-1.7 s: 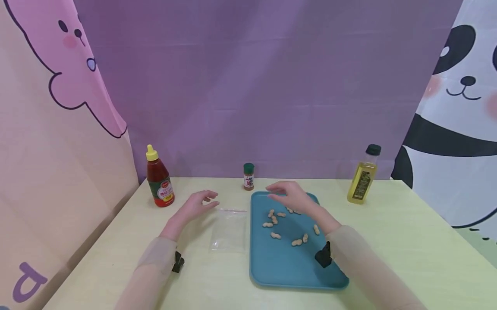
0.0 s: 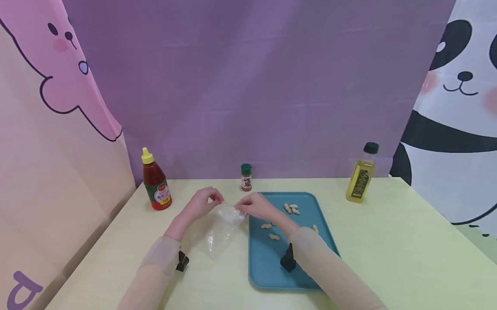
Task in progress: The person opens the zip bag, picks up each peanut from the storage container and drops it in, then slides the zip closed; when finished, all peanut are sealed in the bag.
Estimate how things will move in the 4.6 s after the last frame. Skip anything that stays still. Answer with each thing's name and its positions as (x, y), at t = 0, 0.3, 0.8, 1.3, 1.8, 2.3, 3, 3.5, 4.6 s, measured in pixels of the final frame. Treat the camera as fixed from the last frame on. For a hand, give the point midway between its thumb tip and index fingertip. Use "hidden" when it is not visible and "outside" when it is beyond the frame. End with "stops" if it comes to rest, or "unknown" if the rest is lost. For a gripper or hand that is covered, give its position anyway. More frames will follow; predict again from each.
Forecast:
clear zip bag: (224, 228) (223, 225) (228, 219) (231, 219) (233, 213) (234, 214) (233, 213) (232, 205) (234, 206)
left hand: (232, 200) (234, 195) (245, 199) (246, 198) (247, 200) (238, 200) (235, 199) (249, 196) (251, 200)
right hand: (245, 206) (247, 203) (248, 203) (249, 201) (251, 200) (258, 198) (255, 200) (250, 199) (255, 201)

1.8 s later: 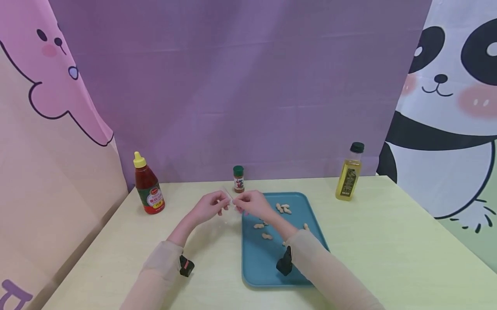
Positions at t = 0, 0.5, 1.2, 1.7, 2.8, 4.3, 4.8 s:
left hand: (239, 201) (231, 201) (228, 200) (241, 196) (244, 200) stops
right hand: (244, 201) (250, 199) (248, 201) (242, 199) (247, 202) (308, 214) (310, 225)

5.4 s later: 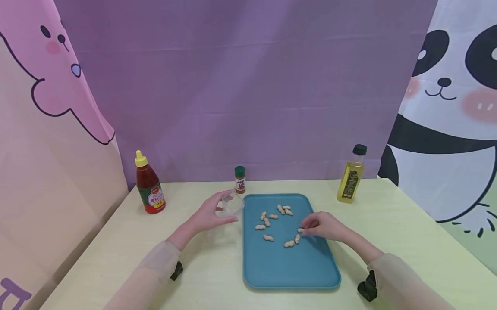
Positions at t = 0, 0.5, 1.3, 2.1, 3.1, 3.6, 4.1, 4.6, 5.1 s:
peanut in shell: (302, 230) (301, 231) (276, 206) (239, 198) hidden hidden hidden hidden hidden
right hand: (309, 227) (310, 229) (286, 205) (251, 199) (252, 200) (279, 206) (302, 221) (304, 233) (306, 236)

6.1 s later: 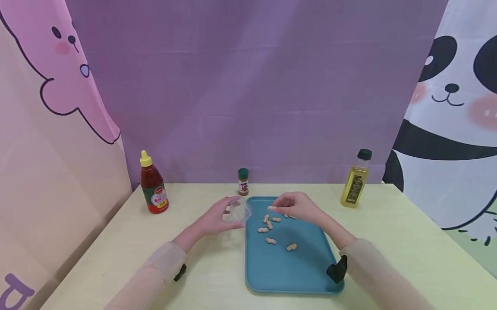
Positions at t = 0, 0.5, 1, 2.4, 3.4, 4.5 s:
peanut in shell: (272, 208) (249, 206) hidden hidden hidden hidden
peanut in shell: (291, 247) (291, 247) (291, 247) (291, 247) (292, 248) (281, 221)
right hand: (282, 207) (259, 206) (257, 207) (296, 225) (301, 243) (290, 220)

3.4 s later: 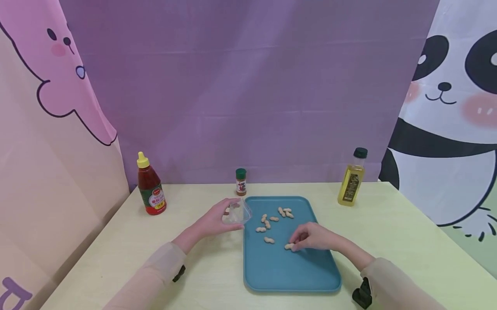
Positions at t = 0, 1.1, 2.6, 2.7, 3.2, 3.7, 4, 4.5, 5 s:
peanut in shell: (290, 246) (279, 220) hidden hidden hidden hidden hidden hidden hidden
right hand: (299, 242) (288, 219) (259, 209) (260, 207) (281, 197) (293, 203) (295, 210) (295, 213) (296, 214)

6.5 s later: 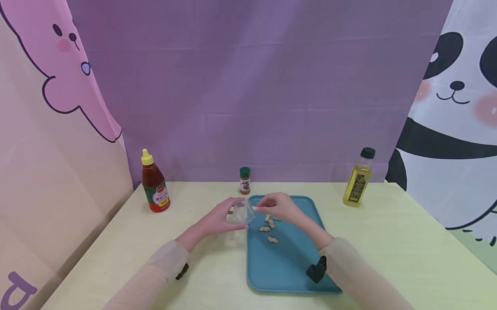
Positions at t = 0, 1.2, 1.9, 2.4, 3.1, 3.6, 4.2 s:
right hand: (265, 207) (270, 201) (297, 196) (299, 203) (296, 212) stops

